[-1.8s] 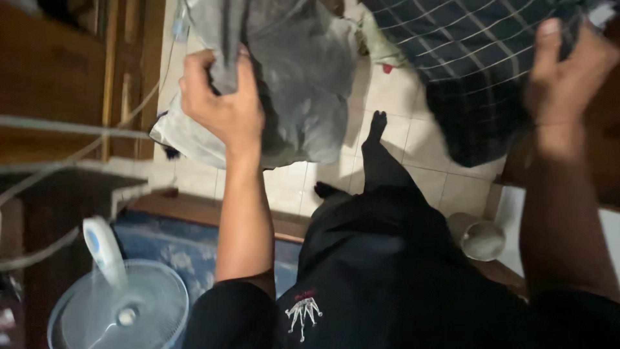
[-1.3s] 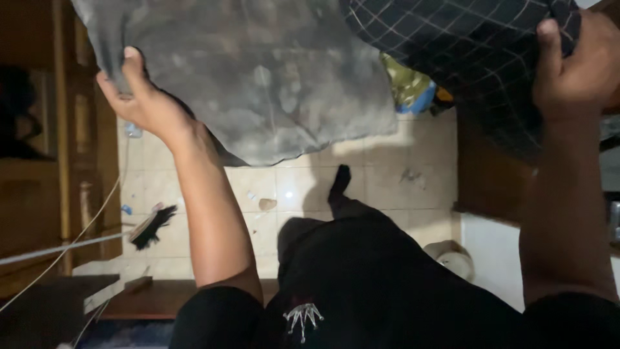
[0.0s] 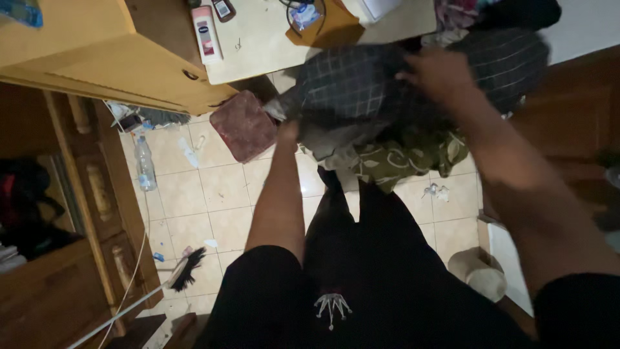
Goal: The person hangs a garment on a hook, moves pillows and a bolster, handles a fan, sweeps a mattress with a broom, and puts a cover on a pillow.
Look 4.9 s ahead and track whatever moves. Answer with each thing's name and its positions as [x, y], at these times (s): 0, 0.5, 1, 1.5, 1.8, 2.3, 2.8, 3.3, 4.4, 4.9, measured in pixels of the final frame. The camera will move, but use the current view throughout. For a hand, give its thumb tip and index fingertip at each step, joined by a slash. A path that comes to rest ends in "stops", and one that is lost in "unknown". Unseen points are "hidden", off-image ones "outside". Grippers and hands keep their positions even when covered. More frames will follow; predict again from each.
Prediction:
gray pillow: [334, 143] [337, 151] [346, 135] [346, 135] [346, 135] [346, 135] [346, 135] [346, 135] hidden hidden
black checkered bolster: [412, 85] [397, 87] [379, 79] [381, 73] [377, 69] [371, 77] [371, 77] [371, 77] hidden hidden
left hand: [295, 111]/[294, 118] [285, 107]/[281, 109] [303, 101]/[279, 99] [350, 73]/[334, 58] [365, 72]/[348, 55] [316, 125]/[303, 115] [240, 313]/[226, 309] outside outside outside
right hand: [399, 79]/[412, 61] [355, 82]/[361, 66] [378, 72]/[382, 47] [393, 58]/[400, 27] [385, 65]/[393, 32] [347, 109]/[342, 75] [256, 275]/[230, 254] outside outside outside

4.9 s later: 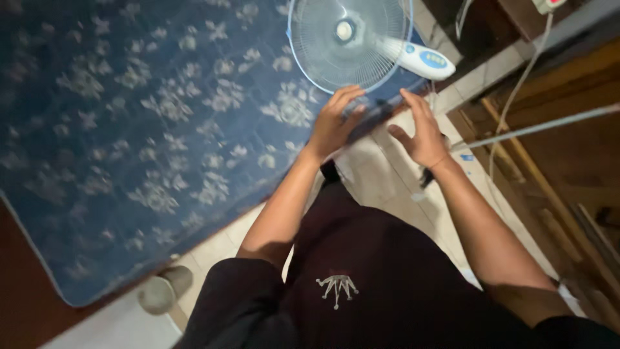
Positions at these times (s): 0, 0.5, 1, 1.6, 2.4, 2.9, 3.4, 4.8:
white and blue electric fan: [356, 37] [356, 37] [356, 37] [354, 36] outside outside outside outside
left hand: [362, 111]/[362, 94] [328, 18]/outside outside outside outside outside outside outside
right hand: [390, 131]/[405, 92] [377, 52]/[388, 21] outside outside/[396, 8] outside unknown

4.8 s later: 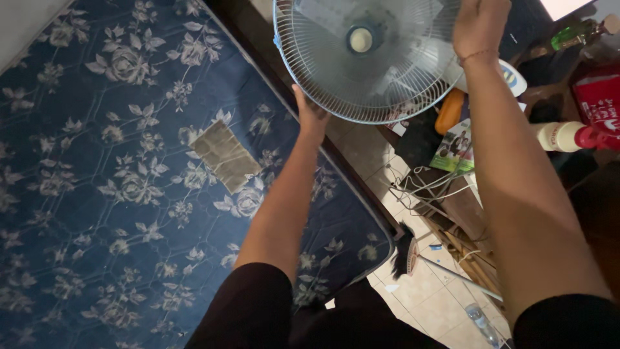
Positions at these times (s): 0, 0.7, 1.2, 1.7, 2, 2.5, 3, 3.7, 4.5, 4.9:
white and blue electric fan: [370, 41] [375, 37] [383, 38] [387, 42] [387, 42] [387, 42] hidden hidden hidden hidden
left hand: [294, 87]/[311, 90] [293, 95]/[309, 96] [299, 102]/[315, 102] [292, 102]/[280, 82] [288, 205]/[265, 141] outside outside outside outside outside

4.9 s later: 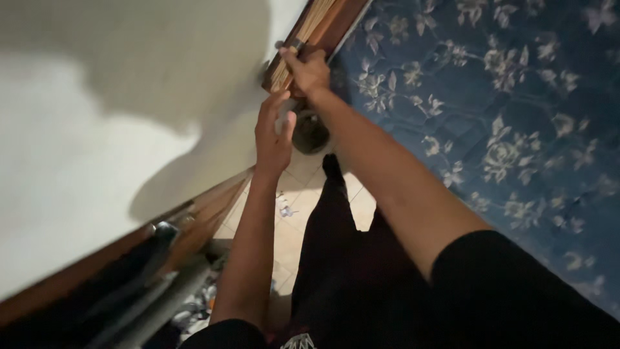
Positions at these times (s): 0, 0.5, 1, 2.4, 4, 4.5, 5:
short stick broom: [308, 29] [392, 57] [384, 61] outside outside outside outside
left hand: [294, 113]/[288, 95] [338, 169]/[357, 131] [398, 150]/[411, 126] [503, 105]/[505, 90] outside outside outside
right hand: [285, 54]/[310, 60] [365, 108]/[363, 110] [359, 129]/[353, 136] [545, 205]/[532, 206] outside outside [602, 13]/[609, 1]

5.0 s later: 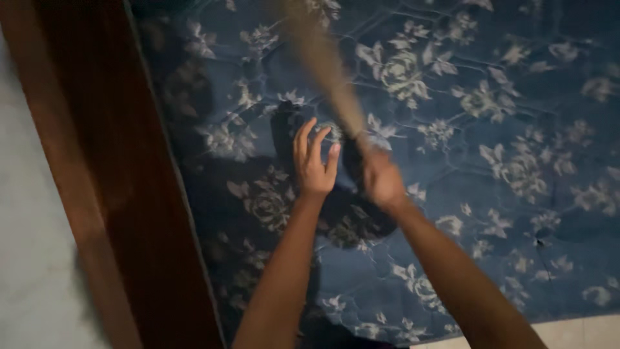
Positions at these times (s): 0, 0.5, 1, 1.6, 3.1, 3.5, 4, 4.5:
short stick broom: [322, 66] [599, 162] [552, 237] [488, 235] outside outside outside outside
left hand: [336, 145]/[328, 130] [395, 222]/[389, 206] [450, 286]/[445, 269] outside/[588, 327] outside outside outside outside
right hand: [377, 161]/[373, 140] [515, 225]/[525, 214] [506, 311]/[519, 301] [525, 341]/[523, 325] outside outside outside outside

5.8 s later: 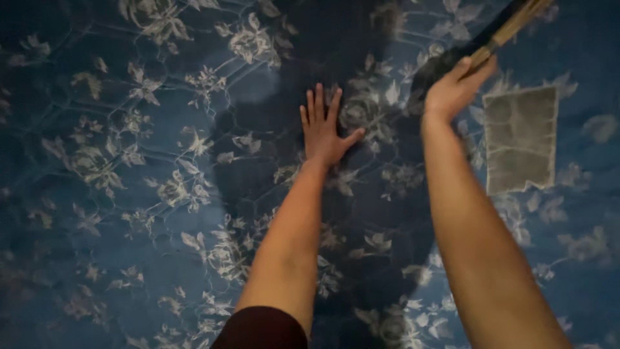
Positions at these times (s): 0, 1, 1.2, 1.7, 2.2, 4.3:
short stick broom: [513, 24] outside [383, 48] [416, 180] outside outside
left hand: [364, 133]/[338, 90] [360, 134]/[335, 91] [357, 135]/[334, 93] [363, 163]/[352, 135] outside/[485, 346] outside
right hand: [455, 59]/[484, 52] [450, 63]/[476, 51] [414, 135]/[424, 119] [427, 263]/[446, 248] outside outside

